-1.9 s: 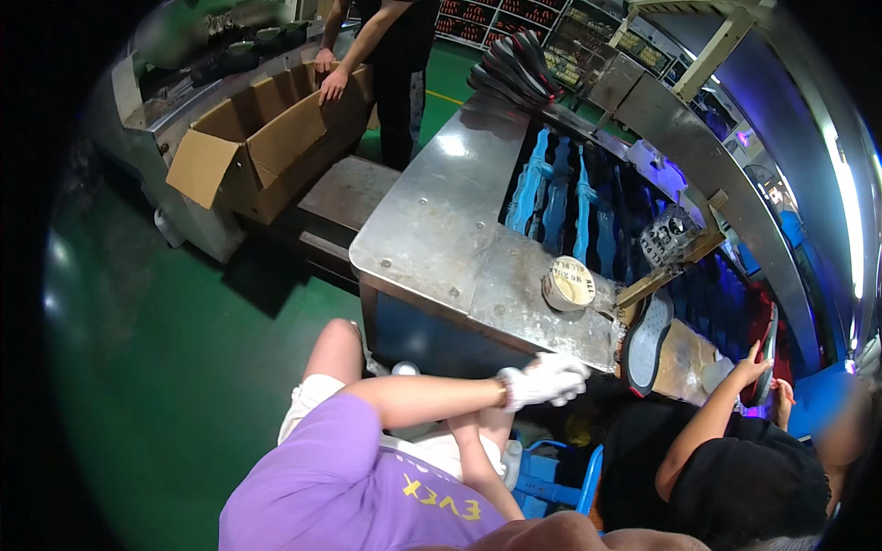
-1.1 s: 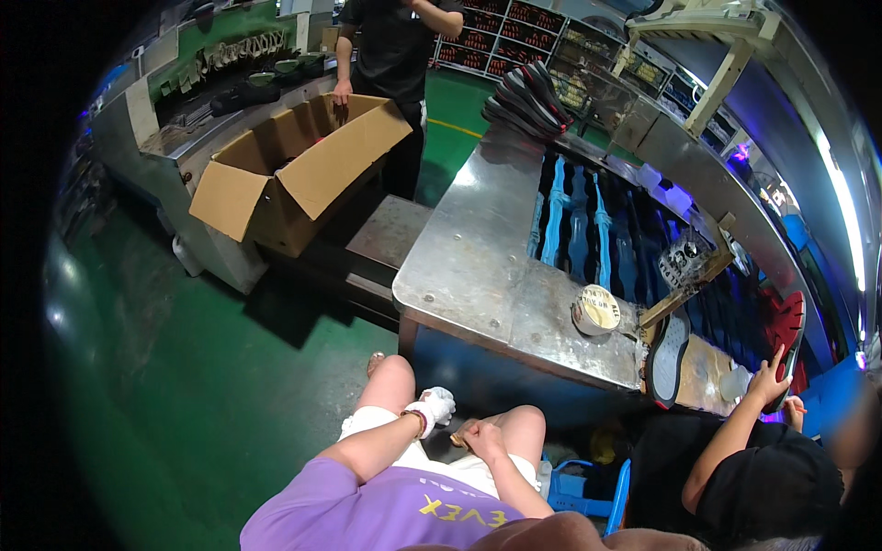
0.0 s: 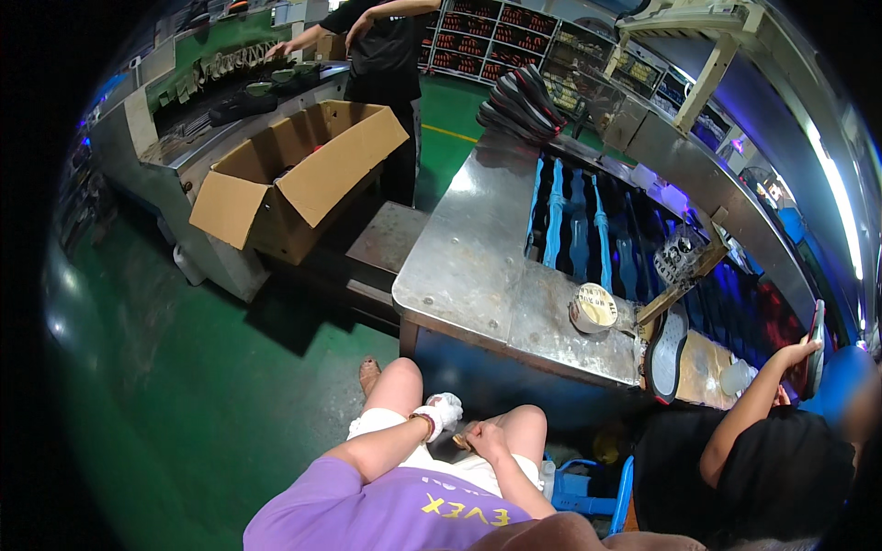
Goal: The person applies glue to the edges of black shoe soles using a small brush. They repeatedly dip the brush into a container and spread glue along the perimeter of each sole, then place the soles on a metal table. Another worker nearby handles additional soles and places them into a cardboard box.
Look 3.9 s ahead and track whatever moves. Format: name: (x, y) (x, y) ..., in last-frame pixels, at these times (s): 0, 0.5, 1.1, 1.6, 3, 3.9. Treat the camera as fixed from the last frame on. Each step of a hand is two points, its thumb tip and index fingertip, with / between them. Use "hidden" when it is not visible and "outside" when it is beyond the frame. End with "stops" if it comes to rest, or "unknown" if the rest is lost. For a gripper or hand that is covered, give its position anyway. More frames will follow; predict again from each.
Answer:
small glue brush: (462, 441) (462, 439) (456, 440) (454, 438) (450, 437) (601, 311)
left hand: (459, 412)/(460, 417) (454, 422)/(453, 424) (449, 388)/(451, 398) (445, 400)/(443, 401) (440, 396)/(437, 403) (438, 391)/(441, 402)
right hand: (467, 434)/(474, 436) (466, 436)/(473, 439) (462, 435)/(468, 437) (459, 432)/(466, 434) (457, 433)/(462, 436) (602, 312)/(609, 313)

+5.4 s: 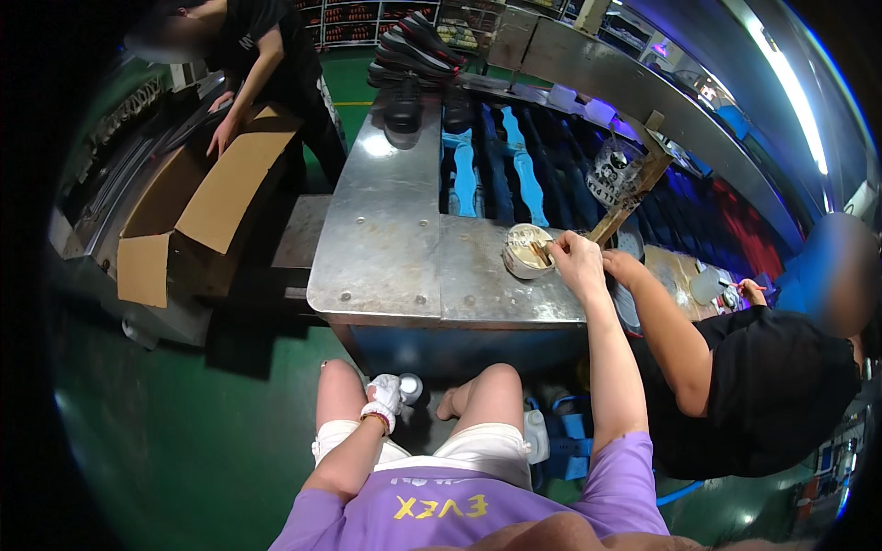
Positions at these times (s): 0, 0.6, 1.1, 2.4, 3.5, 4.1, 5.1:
small glue brush: (540, 249) (543, 243) (537, 249) (548, 261) (435, 382) (446, 373) (445, 374)
black and grey shoe sole with red tip: hidden (171, 195) (171, 195) (420, 256) (372, 251) (373, 258) (372, 261)
left hand: (395, 378)/(403, 389) (403, 375)/(406, 386) (399, 375)/(405, 385) (387, 282)/(392, 281) (403, 363)/(370, 340) (401, 361)/(388, 340) (399, 364)/(381, 342)
right hand: (550, 244)/(558, 249) (553, 245)/(557, 243) (546, 247)/(553, 248) (556, 262)/(563, 266) (441, 389)/(451, 391) (453, 381)/(460, 384) (452, 382)/(460, 384)

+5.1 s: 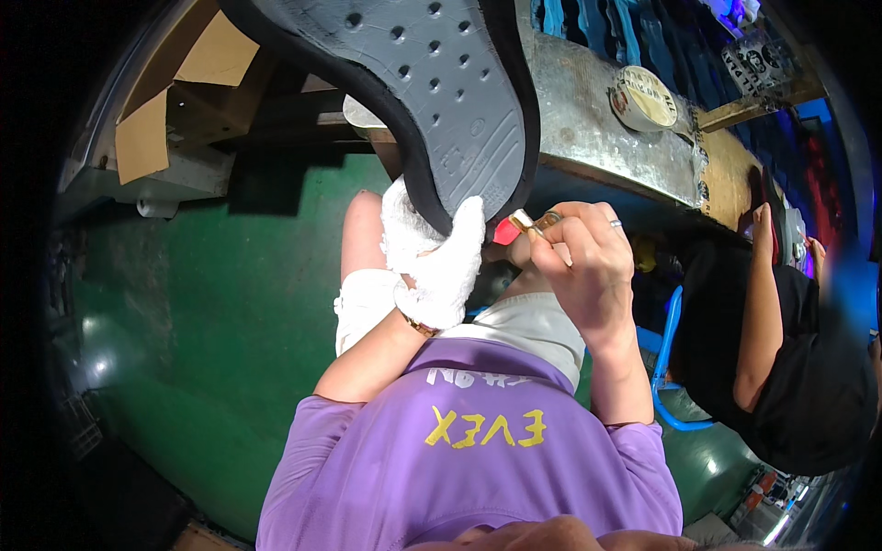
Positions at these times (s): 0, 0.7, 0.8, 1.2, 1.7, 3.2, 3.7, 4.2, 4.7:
small glue brush: (533, 225) (526, 253) (521, 250) (543, 230) (541, 232) (524, 252) (551, 250) (552, 268) (545, 290)
black and grey shoe sole with red tip: (436, 72) (412, 82) (417, 84) (418, 83) (422, 86) (416, 89) (409, 89) (423, 91) (437, 83)
left hand: (475, 202)/(451, 168) (461, 191)/(441, 167) (468, 196)/(452, 172) (478, 204)/(471, 176) (472, 202)/(461, 175) (470, 211)/(427, 166) (467, 216)/(420, 166) (488, 228)/(427, 179) (497, 228)/(459, 186)
right hand: (541, 237)/(554, 242) (536, 267)/(554, 268) (529, 264)/(547, 264) (550, 247)/(565, 248) (546, 250)/(559, 248) (531, 278)/(544, 273) (548, 273)/(572, 279) (554, 288)/(573, 291) (549, 309)/(566, 310)

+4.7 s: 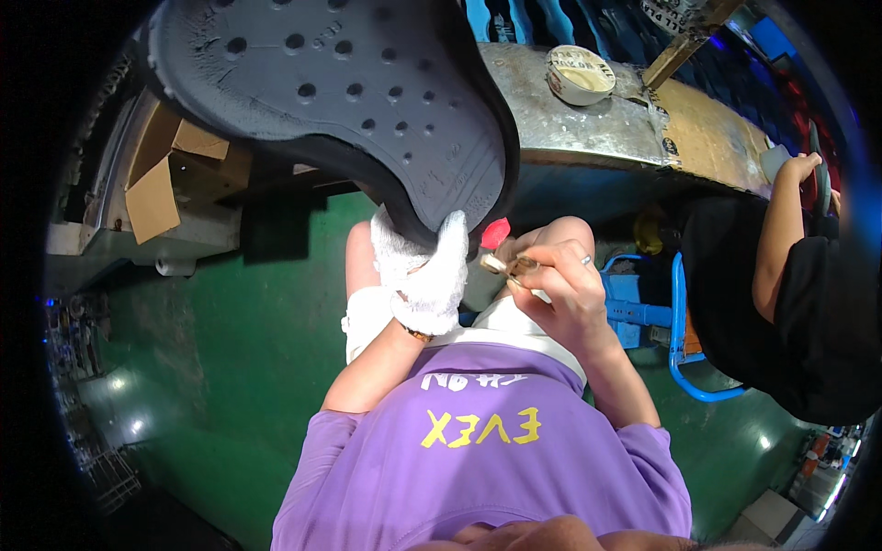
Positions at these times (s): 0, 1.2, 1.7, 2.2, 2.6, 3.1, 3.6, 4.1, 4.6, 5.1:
small glue brush: (507, 267) (511, 275) (558, 192) (580, 77) (577, 79) (603, 77) (503, 173) (468, 195) (486, 181) (475, 195)
black and grey shoe sole with red tip: (375, 110) (697, 129) stops
black and grey shoe sole with red tip: hidden (370, 46) (388, 124) (392, 143) (397, 142) (408, 136) (296, 116) (293, 125) stops
left hand: (453, 220)/(413, 191) (347, 123)/(340, 103) (395, 224)/(391, 204) (338, 215)/(361, 198) (345, 208)/(365, 195) (395, 193)/(399, 181) (397, 189)/(372, 169) (404, 208)/(376, 181) (411, 212)/(420, 197) (405, 209)/(416, 188)
right hand: (517, 286)/(529, 280) (519, 277)/(529, 283) (573, 202)/(581, 205) (581, 79)/(591, 78) (581, 85)/(589, 88) (607, 79)/(608, 81) (520, 182)/(531, 180) (482, 207)/(491, 204) (497, 197)/(507, 194) (487, 212)/(497, 208)

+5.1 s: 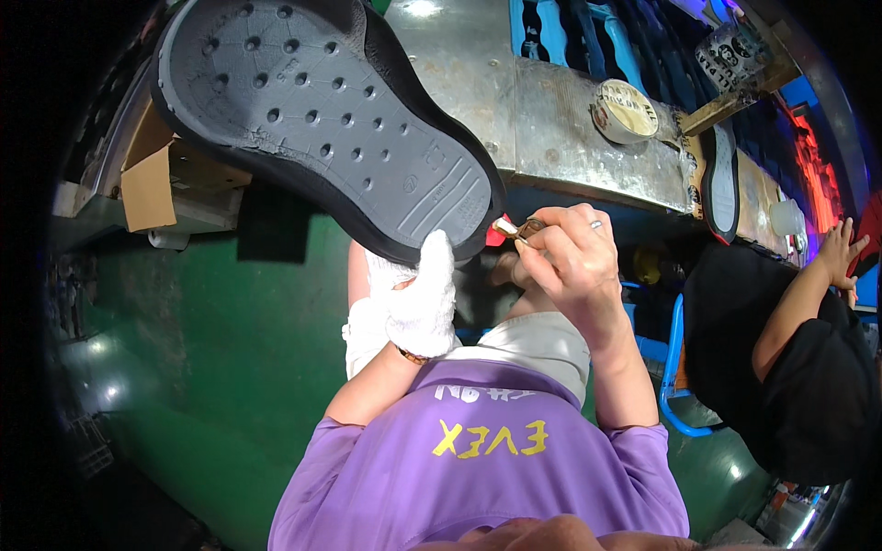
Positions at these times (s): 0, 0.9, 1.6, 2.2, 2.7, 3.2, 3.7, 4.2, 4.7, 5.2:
small glue brush: (517, 230) (528, 240) (531, 236) (531, 250) (538, 241) (520, 264) (530, 256) (540, 244) (520, 269) (530, 277)
black and grey shoe sole with red tip: (331, 127) (340, 126) (343, 126) (341, 127) (350, 126) stops
left hand: (441, 234)/(454, 212) (437, 239)/(423, 206) (434, 237)/(405, 212) (440, 242)/(406, 211) (448, 241)/(415, 212) (438, 240)/(407, 216) (447, 250)/(418, 225) (452, 253)/(418, 217) (436, 247)/(401, 218) (451, 252)/(417, 221)
right hand: (526, 250)/(538, 248) (540, 259)/(555, 262) (543, 256)/(555, 255) (546, 269)/(557, 269) (549, 261)/(560, 261) (536, 289)/(548, 286) (544, 278)/(556, 281) (552, 266)/(561, 265) (531, 297)/(541, 290) (543, 303)/(553, 299)

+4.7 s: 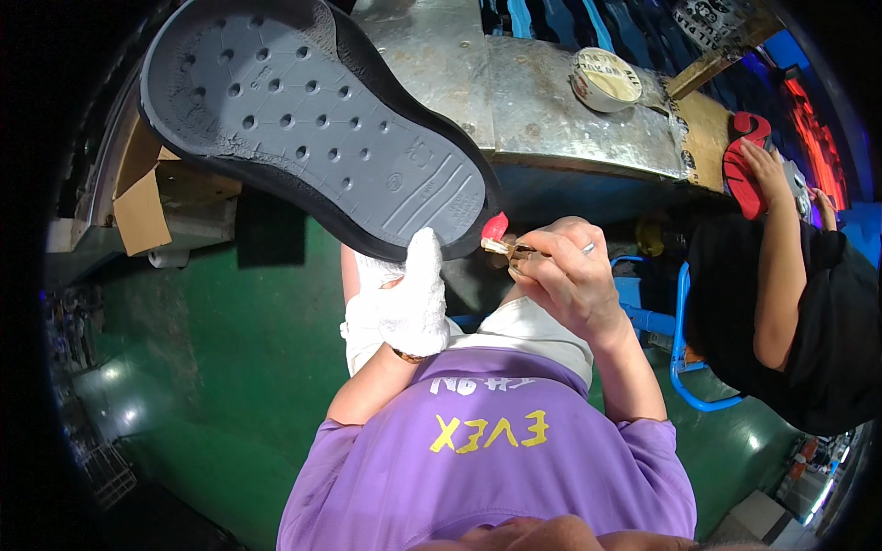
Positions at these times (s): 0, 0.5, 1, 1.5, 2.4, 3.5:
small glue brush: (507, 249) (517, 257) (550, 239) (526, 250) (504, 260) (500, 266)
black and grey shoe sole with red tip: (321, 127) (319, 123) (329, 116) (507, 107) (708, 139) (708, 139)
left hand: (419, 235)/(382, 209) (434, 239)/(397, 211) (435, 245)/(393, 211) (537, 243)/(518, 198) (473, 169)/(480, 164) (450, 223)/(454, 233)
right hand: (521, 278)/(530, 270) (534, 283)/(543, 277) (559, 266)/(574, 264) (541, 264)/(549, 260) (510, 257)/(519, 263) (502, 256)/(513, 258)

